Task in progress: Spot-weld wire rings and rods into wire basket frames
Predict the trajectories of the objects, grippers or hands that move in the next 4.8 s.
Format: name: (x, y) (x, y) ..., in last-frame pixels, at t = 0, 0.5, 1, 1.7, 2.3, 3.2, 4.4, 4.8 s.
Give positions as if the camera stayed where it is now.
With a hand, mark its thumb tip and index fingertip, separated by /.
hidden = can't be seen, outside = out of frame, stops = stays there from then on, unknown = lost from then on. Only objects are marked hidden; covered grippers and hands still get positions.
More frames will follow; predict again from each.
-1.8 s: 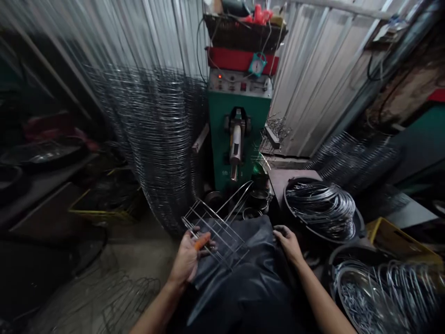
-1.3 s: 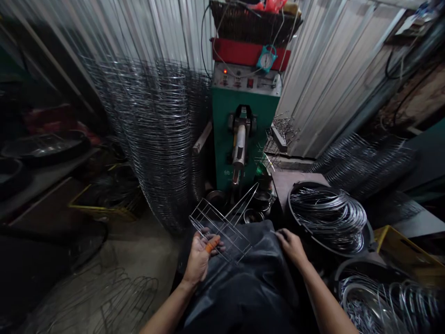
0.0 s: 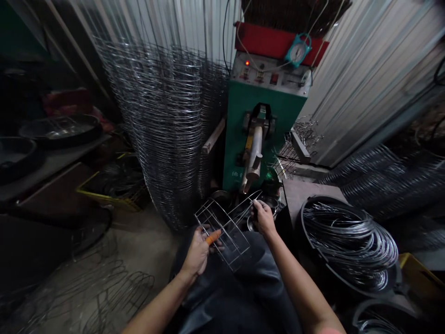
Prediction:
wire basket frame with long loop: (225, 230) (223, 226) (222, 223) (219, 223) (230, 244) hidden (219, 249) (221, 250)
left hand: (220, 233)/(208, 227) (220, 227)/(208, 222) (222, 226)/(208, 221) (219, 225)/(206, 222) (220, 305)/(220, 251) unknown
right hand: (253, 200)/(253, 207) (251, 196)/(251, 202) (250, 216)/(248, 214) (247, 234)/(243, 231) (264, 246)/(253, 244) outside (279, 287)/(277, 288) (280, 244)/(279, 248)

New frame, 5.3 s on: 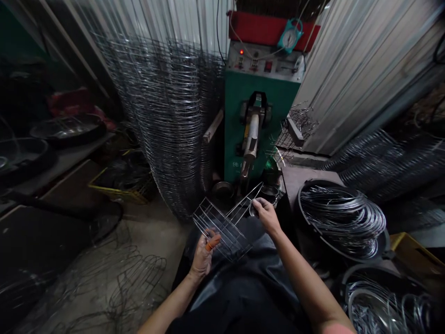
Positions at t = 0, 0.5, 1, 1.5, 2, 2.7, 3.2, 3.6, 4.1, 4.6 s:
wire basket frame with long loop: (223, 226) (221, 227) (226, 228) (225, 221) (223, 210) (226, 208) (223, 205) (226, 204) (227, 214) (125, 239)
left hand: (217, 238)/(213, 232) (213, 224)/(201, 208) (247, 209)/(240, 205) (247, 201)/(240, 198) (246, 189)/(239, 186) (246, 184)/(240, 182) (244, 180)/(237, 179) (245, 183)/(238, 177) (240, 271)/(236, 228) (149, 255)/(135, 236)
right hand: (253, 200)/(253, 207) (251, 200)/(252, 208) (251, 199)/(250, 206) (251, 192)/(250, 199) (249, 181)/(249, 188) (249, 204)/(245, 202) (246, 207)/(242, 209) (246, 208)/(242, 210) unknown

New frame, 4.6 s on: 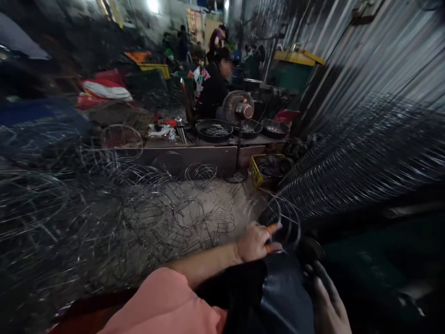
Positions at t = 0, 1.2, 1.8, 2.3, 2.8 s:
left hand: (281, 249)/(278, 225) (280, 244)/(281, 234) (344, 304)/(340, 292) (311, 283)/(313, 275) outside

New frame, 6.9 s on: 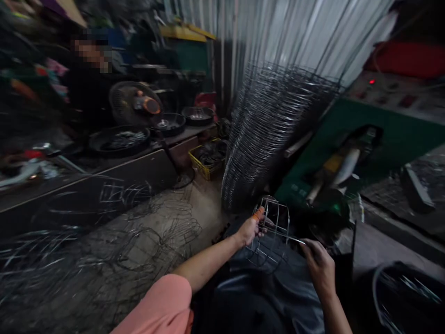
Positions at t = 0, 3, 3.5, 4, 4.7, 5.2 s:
curved wire basket frame: (270, 232) hidden hidden (272, 223) (292, 221) (295, 219)
long U-shaped wire loop: (289, 239) hidden hidden (322, 244) (321, 232) (322, 231)

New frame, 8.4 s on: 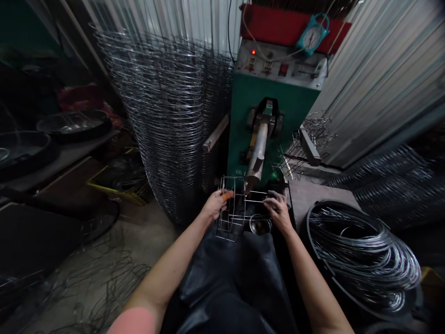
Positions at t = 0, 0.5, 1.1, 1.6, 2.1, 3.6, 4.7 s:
curved wire basket frame: (230, 209) (230, 205) (229, 208) (229, 216) (233, 218) (233, 268) (216, 250)
long U-shaped wire loop: (259, 205) (259, 203) (259, 205) (262, 214) (265, 215) (269, 242) (252, 226)
left hand: (236, 192)/(229, 194) (237, 188)/(230, 191) (237, 189)/(230, 190) (236, 199)/(229, 201) (238, 198)/(232, 200) (200, 232)/(221, 241) (215, 255)/(206, 233)
right hand: (265, 203)/(263, 203) (265, 198)/(263, 199) (265, 198)/(264, 199) (313, 231)/(301, 242) (286, 275)/(282, 292) (264, 302)/(255, 289) (261, 220)/(262, 218)

